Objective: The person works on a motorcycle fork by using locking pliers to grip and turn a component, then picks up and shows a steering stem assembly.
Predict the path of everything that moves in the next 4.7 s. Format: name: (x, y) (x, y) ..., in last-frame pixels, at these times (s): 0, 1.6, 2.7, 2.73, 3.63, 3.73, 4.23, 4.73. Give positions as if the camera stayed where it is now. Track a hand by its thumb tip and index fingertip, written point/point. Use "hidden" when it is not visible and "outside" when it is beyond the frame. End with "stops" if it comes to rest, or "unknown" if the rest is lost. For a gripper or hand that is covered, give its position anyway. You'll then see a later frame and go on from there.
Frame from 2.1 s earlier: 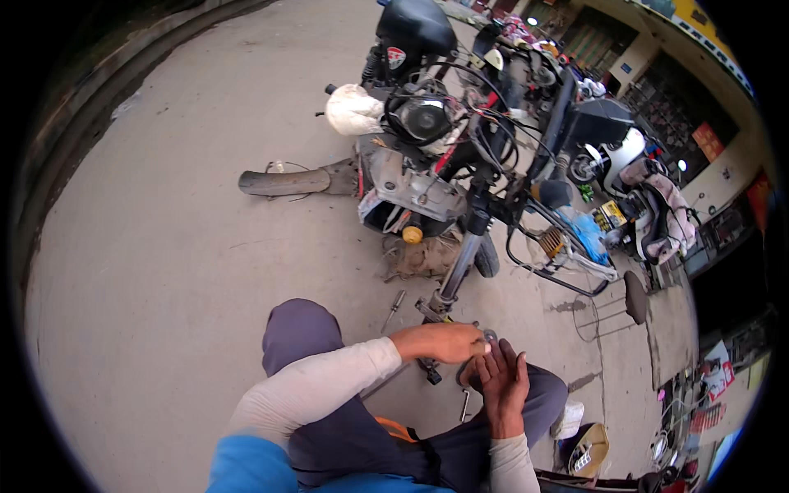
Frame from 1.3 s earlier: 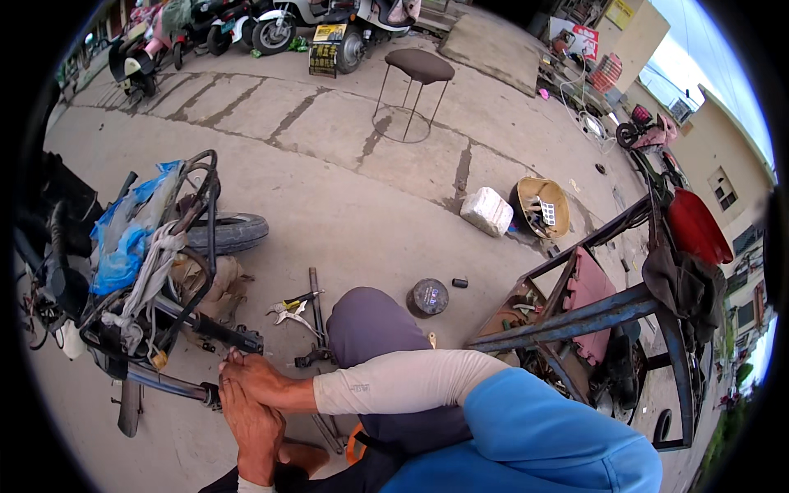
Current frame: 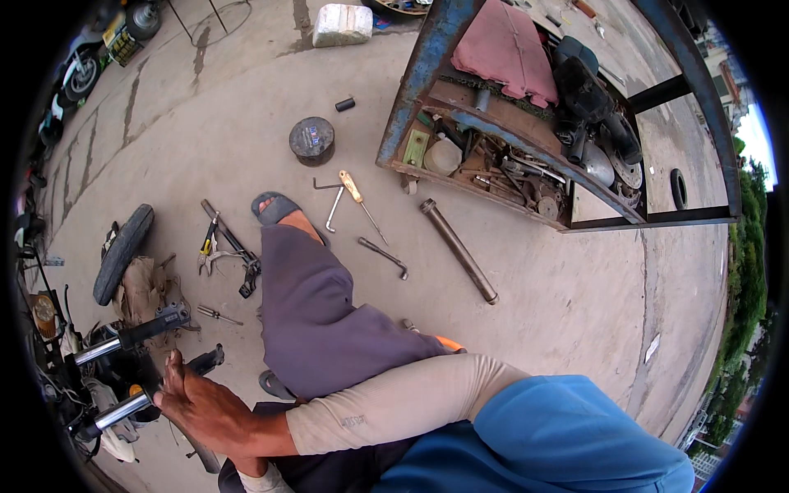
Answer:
black steering stem with lower triple clamp: (238, 248) (238, 248) (238, 244) (239, 243) (250, 243) (245, 226) (226, 221) (263, 210)
left hand: (195, 387)/(169, 375) (250, 371)/(227, 348) (270, 282)/(259, 274) (271, 280)/(260, 272) (162, 293)/(165, 265) (175, 271)/(182, 239) (150, 394)/(147, 350) (195, 401)/(182, 355)
right hand: (160, 395)/(168, 365) (195, 350)/(198, 342) (167, 388)/(163, 335) (169, 387)/(165, 335) (156, 318)/(162, 287) (162, 283)/(168, 251) (266, 159)/(273, 132) (202, 227)/(199, 231)

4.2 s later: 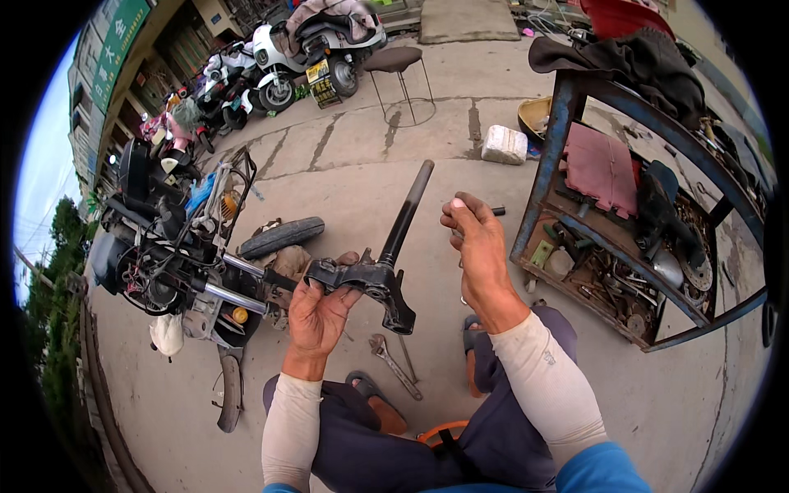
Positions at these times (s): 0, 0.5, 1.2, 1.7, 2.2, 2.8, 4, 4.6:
black steering stem with lower triple clamp: (387, 256) (400, 266) (395, 284) (393, 276) (398, 280) (398, 277) (402, 280) (403, 282)
left hand: (311, 282)/(330, 261) (330, 312)/(346, 281) (364, 310)/(378, 317) (361, 304)/(372, 311) (363, 307)/(375, 314) (365, 309)/(374, 315) (367, 313)/(381, 318) (367, 313)/(382, 318)
right hand: (452, 199)/(452, 196) (407, 219)/(397, 227) (380, 254)/(385, 253) (391, 247)/(383, 248) (401, 257)/(387, 254) (404, 246)/(387, 251) (405, 248)/(393, 258) (409, 246)/(396, 259)

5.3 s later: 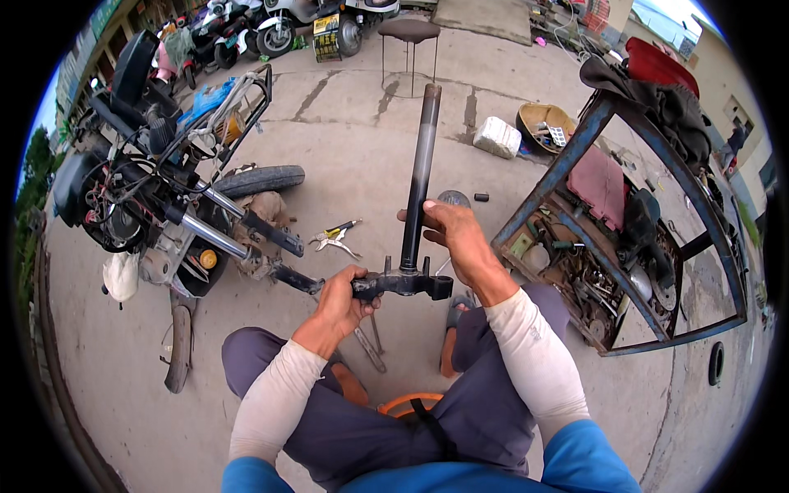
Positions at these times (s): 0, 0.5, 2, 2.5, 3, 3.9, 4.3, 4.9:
black steering stem with lower triple clamp: (411, 244) (412, 244) (433, 227) (434, 239) (427, 248) (373, 199) (377, 192) (375, 191)
left hand: (361, 268)/(375, 278) (361, 268)/(376, 277) (403, 274)/(374, 240) (366, 263)/(362, 241) (394, 291)/(397, 290) (348, 244)/(358, 247) (346, 239)/(358, 233) (342, 241)/(357, 233)
right hand: (430, 200)/(408, 214) (424, 200)/(411, 212) (490, 178)/(472, 189) (491, 165)/(461, 187) (451, 171)/(418, 202) (421, 223)/(406, 231) (423, 232)/(408, 224) (421, 235)/(406, 226)

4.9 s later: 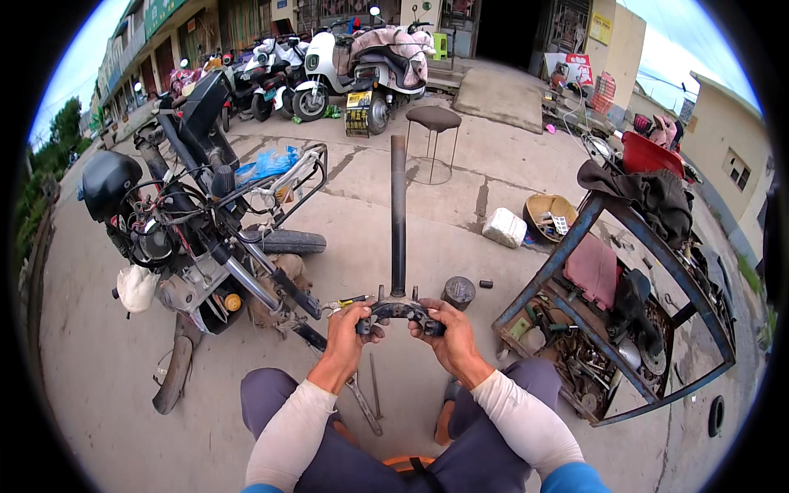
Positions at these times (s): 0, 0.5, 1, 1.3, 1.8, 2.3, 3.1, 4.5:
black steering stem with lower triple clamp: (398, 271) (401, 273) (403, 272) (404, 289) (405, 301) (398, 307) stops
left hand: (365, 311)/(378, 305) (368, 311)/(381, 306) (365, 309)/(382, 305) (368, 303)/(380, 315) (364, 303)/(382, 317) stops
right hand: (434, 313)/(421, 304) (436, 314)/(424, 305) (438, 313)/(425, 306) (441, 311)/(427, 316) stops

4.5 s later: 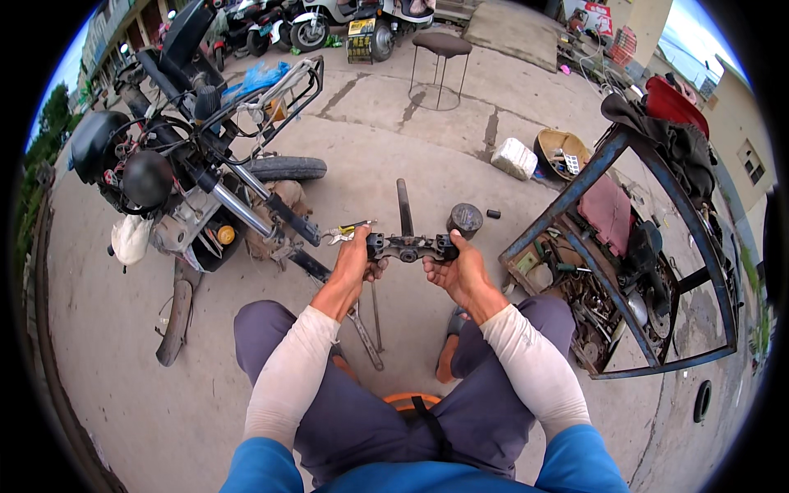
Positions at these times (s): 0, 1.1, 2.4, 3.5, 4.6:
black steering stem with lower triple clamp: (407, 232) (409, 208) (417, 204) (420, 209) (417, 214)
left hand: (366, 225)/(380, 247) (364, 234)/(382, 240) stops
right hand: (455, 232)/(435, 247) (445, 243)/(437, 246) (432, 267)/(421, 248) (432, 269)/(421, 250) (438, 266)/(424, 254)

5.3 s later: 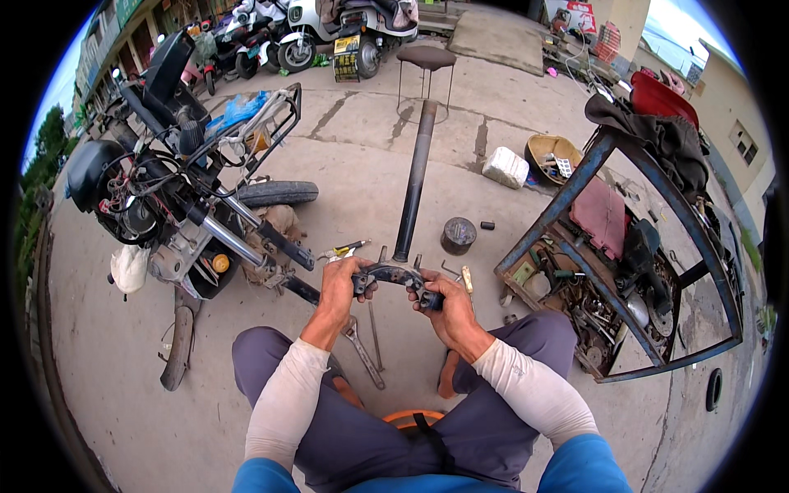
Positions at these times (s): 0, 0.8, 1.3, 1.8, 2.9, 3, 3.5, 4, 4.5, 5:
black steering stem with lower triple clamp: (404, 237) (407, 238) (404, 241) (404, 246) (400, 261) (401, 261) (401, 261) (402, 261) (401, 269) (401, 273)
left hand: (354, 263)/(373, 267) (355, 264)/(374, 268) (358, 267)/(376, 273) (361, 270)/(378, 277) (359, 269)/(374, 287) (359, 269)/(373, 287) (359, 269)/(373, 286) (358, 268)/(373, 285) stops
right hand: (430, 285)/(418, 273) (430, 286)/(417, 275) (438, 272)/(420, 277) (442, 271)/(424, 279) (443, 268)/(426, 284) (442, 268)/(426, 285) (443, 269)/(426, 285) (444, 267)/(426, 285) (448, 260)/(428, 280) (447, 261)/(427, 281)

